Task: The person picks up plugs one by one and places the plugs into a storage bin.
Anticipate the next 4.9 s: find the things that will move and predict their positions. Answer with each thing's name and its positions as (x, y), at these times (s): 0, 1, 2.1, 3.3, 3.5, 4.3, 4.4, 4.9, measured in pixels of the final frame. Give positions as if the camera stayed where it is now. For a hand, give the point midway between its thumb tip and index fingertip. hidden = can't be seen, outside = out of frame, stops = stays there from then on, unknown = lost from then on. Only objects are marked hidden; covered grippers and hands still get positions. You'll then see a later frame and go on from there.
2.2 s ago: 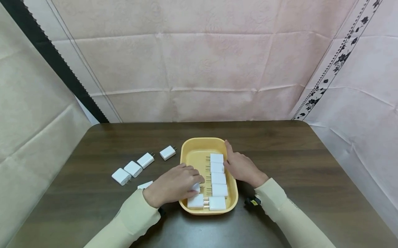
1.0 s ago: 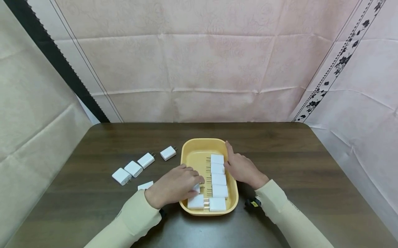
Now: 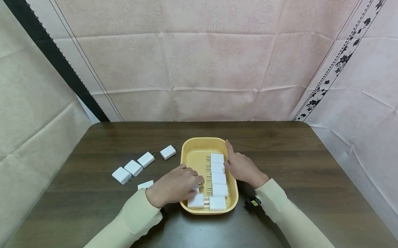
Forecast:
left hand: (197, 188) (195, 190) (196, 191) (197, 190) (197, 191) (193, 172) (191, 168) (177, 153)

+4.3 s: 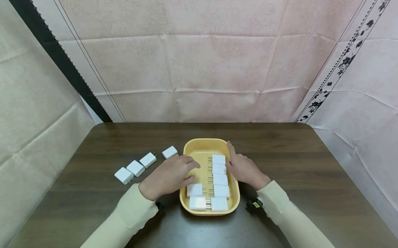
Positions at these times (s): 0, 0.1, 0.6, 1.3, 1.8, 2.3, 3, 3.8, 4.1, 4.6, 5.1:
left hand: (195, 173) (193, 169) (179, 154) (176, 154) (175, 153) (175, 155) stops

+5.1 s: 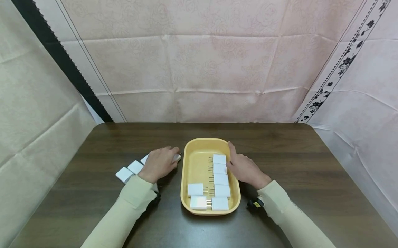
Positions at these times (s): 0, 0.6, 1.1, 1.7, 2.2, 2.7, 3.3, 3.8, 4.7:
white charger plug: (176, 158) (177, 156) (178, 153) (181, 154) (187, 157) (193, 161) (196, 166) (198, 169) (198, 174)
left hand: (176, 157) (177, 154) (178, 152) (182, 152) (187, 157) (193, 160) (198, 166) (199, 169) (200, 176)

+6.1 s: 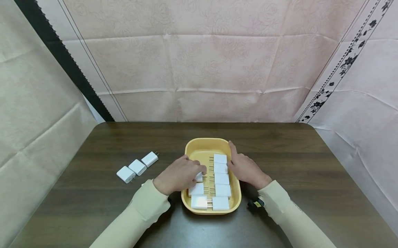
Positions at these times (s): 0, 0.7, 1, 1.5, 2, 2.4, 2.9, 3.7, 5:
left hand: (199, 178) (197, 180) (197, 180) (197, 180) (198, 179) (201, 179) (198, 174) (185, 156) (166, 157)

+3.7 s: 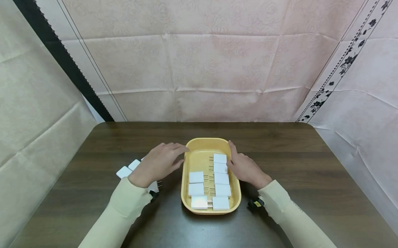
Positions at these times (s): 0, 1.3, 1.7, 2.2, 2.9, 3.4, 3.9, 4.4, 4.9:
white charger plug: hidden hidden hidden (155, 159) (155, 161) (158, 159) (164, 154) (168, 154) (170, 154)
left hand: (185, 156) (165, 156) (162, 157) (156, 158) (155, 161) (157, 159) (163, 152) (169, 153) (171, 153)

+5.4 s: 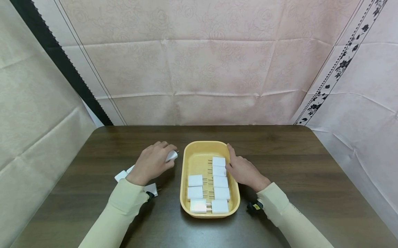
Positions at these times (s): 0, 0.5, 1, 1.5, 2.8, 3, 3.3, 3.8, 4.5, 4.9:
white charger plug: (172, 156) (177, 154) (182, 155) (187, 158) (196, 162) stops
left hand: (173, 154) (179, 153) (185, 156) (190, 158) (199, 163) stops

